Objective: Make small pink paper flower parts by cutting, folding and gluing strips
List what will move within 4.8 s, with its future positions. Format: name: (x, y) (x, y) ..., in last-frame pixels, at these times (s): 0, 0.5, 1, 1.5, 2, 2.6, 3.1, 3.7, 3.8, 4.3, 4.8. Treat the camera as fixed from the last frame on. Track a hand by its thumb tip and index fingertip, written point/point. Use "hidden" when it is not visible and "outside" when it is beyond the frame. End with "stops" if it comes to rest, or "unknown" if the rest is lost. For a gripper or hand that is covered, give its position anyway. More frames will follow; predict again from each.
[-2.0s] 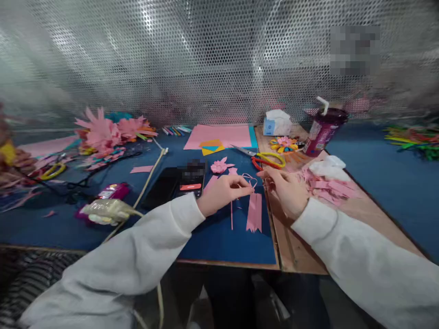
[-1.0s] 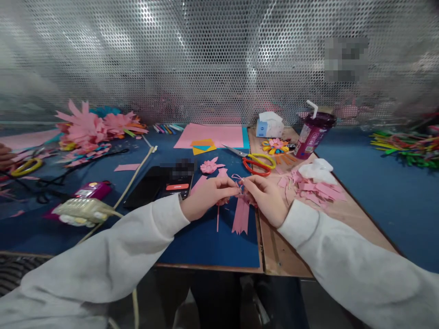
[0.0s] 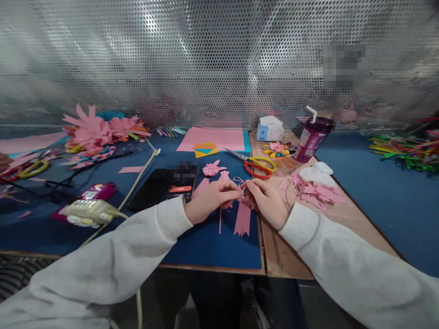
small looped pink paper strip: (243, 188) (243, 189) (243, 187) (242, 188) (243, 188) (243, 187) (242, 188) (242, 188) (242, 188) (241, 188) (234, 179)
left hand: (243, 194)/(239, 198) (243, 194)/(240, 198) (244, 194)/(240, 198) (244, 194)/(240, 198) (244, 194)/(240, 198) (243, 194)/(240, 197) (241, 192)/(239, 196) (242, 192)/(240, 196) (242, 192)/(240, 197) (243, 192)/(240, 197) (237, 183)/(235, 186)
right hand: (245, 180)/(245, 192) (244, 182)/(244, 190) (244, 182)/(244, 189) (242, 183)/(244, 192) (245, 178)/(248, 193) (242, 183)/(246, 193) (241, 184)/(245, 192) (241, 187)/(245, 191) (241, 186)/(245, 192) (240, 187)/(244, 191) (242, 192)/(241, 188)

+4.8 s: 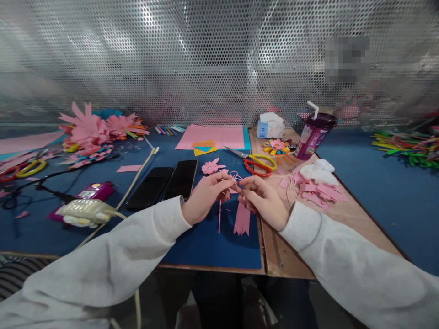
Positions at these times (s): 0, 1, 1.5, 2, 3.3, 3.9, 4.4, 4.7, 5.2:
left hand: (236, 181)/(234, 185) (239, 185)/(237, 191) (238, 186)/(238, 193) (239, 187)/(238, 193) (238, 185)/(236, 189) (232, 177)/(231, 181) (234, 179)/(232, 184) stops
right hand: (242, 191)/(241, 186) (243, 187)/(241, 189) (242, 191)/(239, 194) (242, 191)/(239, 194) (245, 183)/(242, 185) (235, 229)/(230, 227) (264, 280)/(257, 272) (294, 253)/(283, 229) (292, 243)/(277, 223)

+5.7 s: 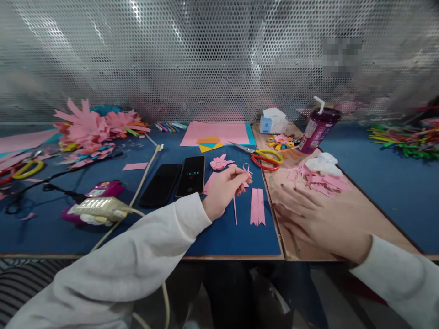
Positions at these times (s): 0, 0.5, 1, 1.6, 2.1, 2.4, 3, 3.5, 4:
right hand: (290, 213)/(281, 200) (293, 212)/(278, 205) (277, 206)/(285, 201) (276, 202)/(287, 201) (276, 202)/(285, 201) (276, 203)/(286, 202) (276, 202)/(287, 201) (278, 200)/(288, 203) (304, 160)/(305, 169)

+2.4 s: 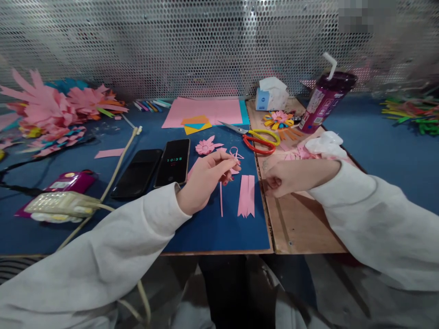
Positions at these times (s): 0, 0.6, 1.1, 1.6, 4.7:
right hand: (267, 192)/(279, 190) (268, 191)/(280, 190) (269, 188)/(281, 192) (302, 143)/(303, 153) unknown

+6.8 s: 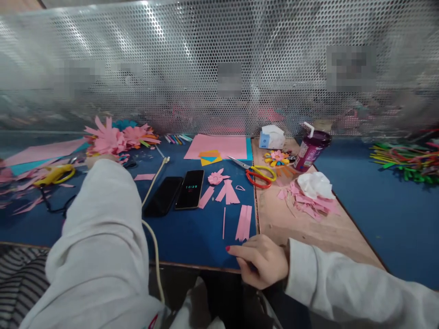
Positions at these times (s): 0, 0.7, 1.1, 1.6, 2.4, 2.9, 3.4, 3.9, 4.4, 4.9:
small looped pink paper strip: hidden (86, 42) (156, 40) (328, 34) (236, 144) (223, 158) (225, 162) stops
yellow hot glue gun: (56, 174) (156, 143) (238, 158) (266, 157) (271, 167) (266, 186) stops
right hand: (243, 259)/(228, 249) (246, 218)/(239, 208) (250, 182)/(245, 178) (231, 140)/(225, 151) (257, 182)/(255, 178) (250, 201)/(247, 199) (249, 203)/(248, 210) (249, 205)/(247, 209) (251, 206)/(250, 211) (250, 206)/(250, 213)

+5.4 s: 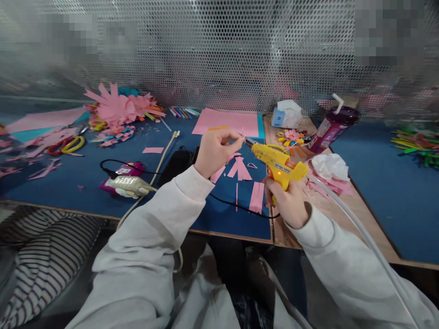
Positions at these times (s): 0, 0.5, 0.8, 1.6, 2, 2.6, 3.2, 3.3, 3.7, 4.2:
right hand: (266, 181)/(267, 190) (266, 180)/(263, 184) (266, 180)/(262, 182) (266, 181)/(262, 181) (266, 181)/(262, 181) (264, 181)/(260, 182) (267, 181)/(262, 181) stops

